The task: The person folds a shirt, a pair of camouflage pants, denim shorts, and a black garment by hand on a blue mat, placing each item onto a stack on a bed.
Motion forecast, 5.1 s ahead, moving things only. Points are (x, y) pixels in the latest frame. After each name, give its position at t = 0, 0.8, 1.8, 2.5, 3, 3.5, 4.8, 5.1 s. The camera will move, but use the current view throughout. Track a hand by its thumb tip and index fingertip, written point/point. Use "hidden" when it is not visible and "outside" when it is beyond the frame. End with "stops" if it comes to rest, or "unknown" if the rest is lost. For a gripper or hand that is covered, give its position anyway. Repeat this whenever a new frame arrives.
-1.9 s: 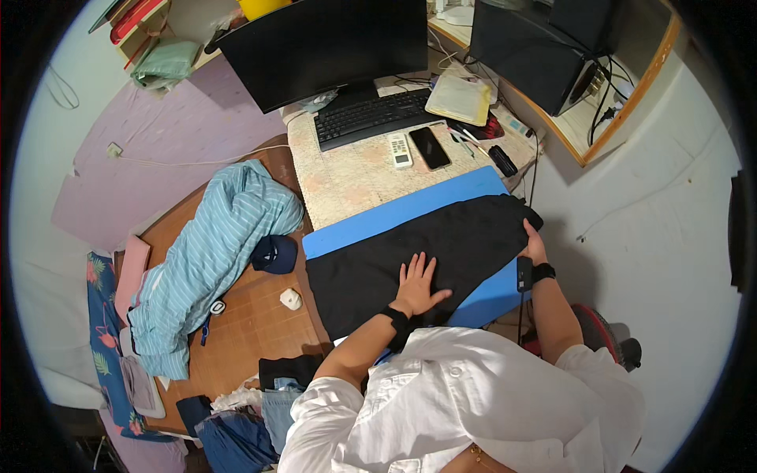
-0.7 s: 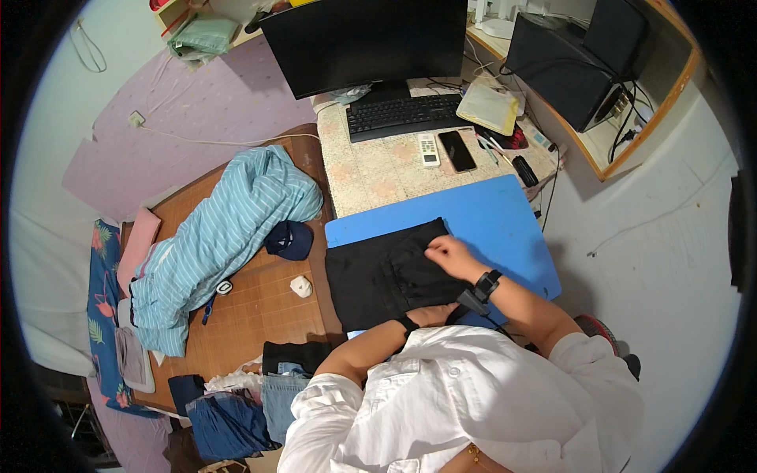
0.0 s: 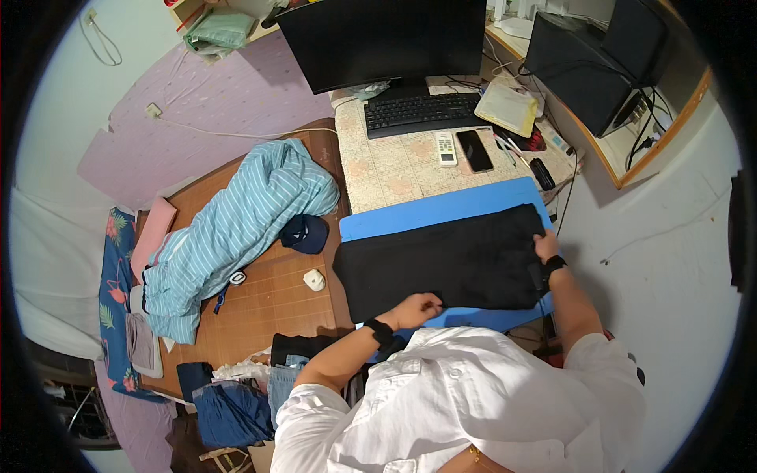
left hand: (445, 318)/(447, 309) (345, 303)/(351, 308) (325, 277)/(336, 278) (346, 295)/(356, 297) (296, 245)/(291, 252) (315, 296)/(317, 301) (344, 262)/(343, 258) (338, 261)/(335, 257)
right hand: (532, 235)/(538, 230) (488, 264)/(495, 241) (467, 302)/(465, 281) (483, 292)/(483, 280) (497, 272)/(507, 260) (496, 273)/(504, 258) (466, 237)/(465, 233) (474, 236)/(476, 230)

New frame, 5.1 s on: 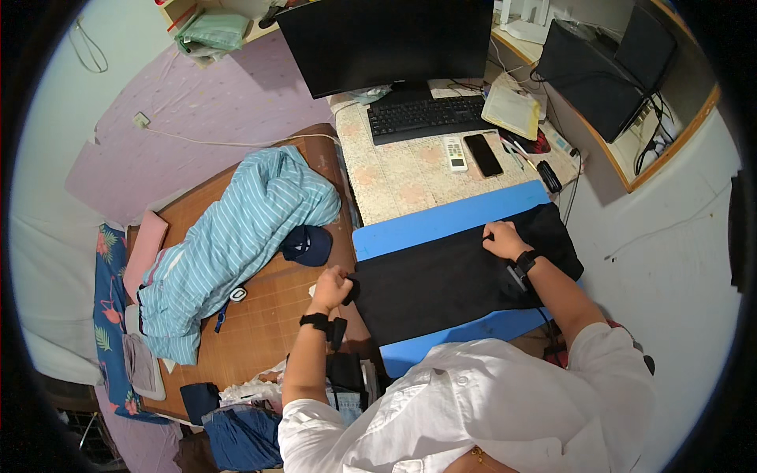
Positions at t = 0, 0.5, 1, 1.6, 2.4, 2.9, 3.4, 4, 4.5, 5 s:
black garment: (459, 273) (454, 272) (457, 270) (479, 266) (488, 261) (481, 262) (469, 268) (470, 263) (423, 245) (420, 268)
left hand: (349, 278)/(344, 274) (354, 304)/(353, 314) (352, 313)/(360, 307) (415, 280)/(406, 268) (430, 317)/(428, 287) (406, 317)/(407, 284) (451, 272)/(445, 246) (483, 286)/(482, 258) (390, 295)/(415, 296) (382, 293)/(387, 294)
right hand: (485, 241)/(486, 236) (482, 268)/(483, 254) (482, 311)/(481, 294) (500, 281)/(500, 273) (491, 292)/(495, 285) (539, 278)/(551, 264) (535, 267)/(541, 263) (539, 252)/(543, 258) (397, 274)/(392, 263) (458, 285)/(456, 266)

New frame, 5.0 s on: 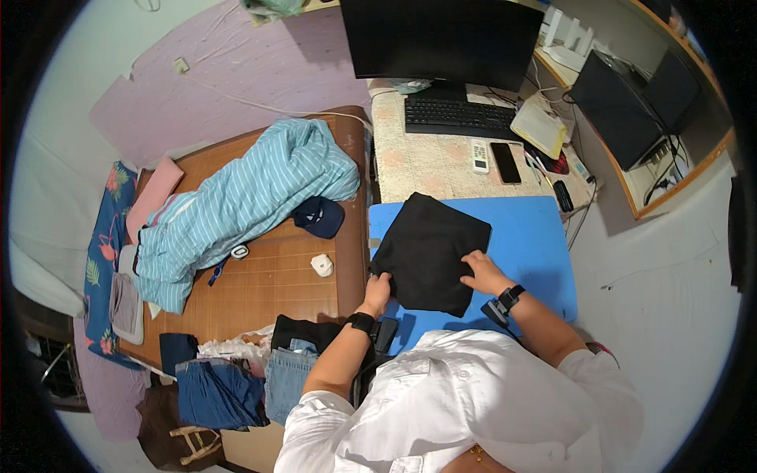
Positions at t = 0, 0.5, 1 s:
black garment: (431, 253) (429, 284) (428, 280)
left hand: (390, 269)/(393, 273) (379, 255)/(373, 262) (377, 246)/(369, 246)
right hand: (463, 278)/(464, 260) (464, 247)/(473, 244) (461, 235)/(467, 230)

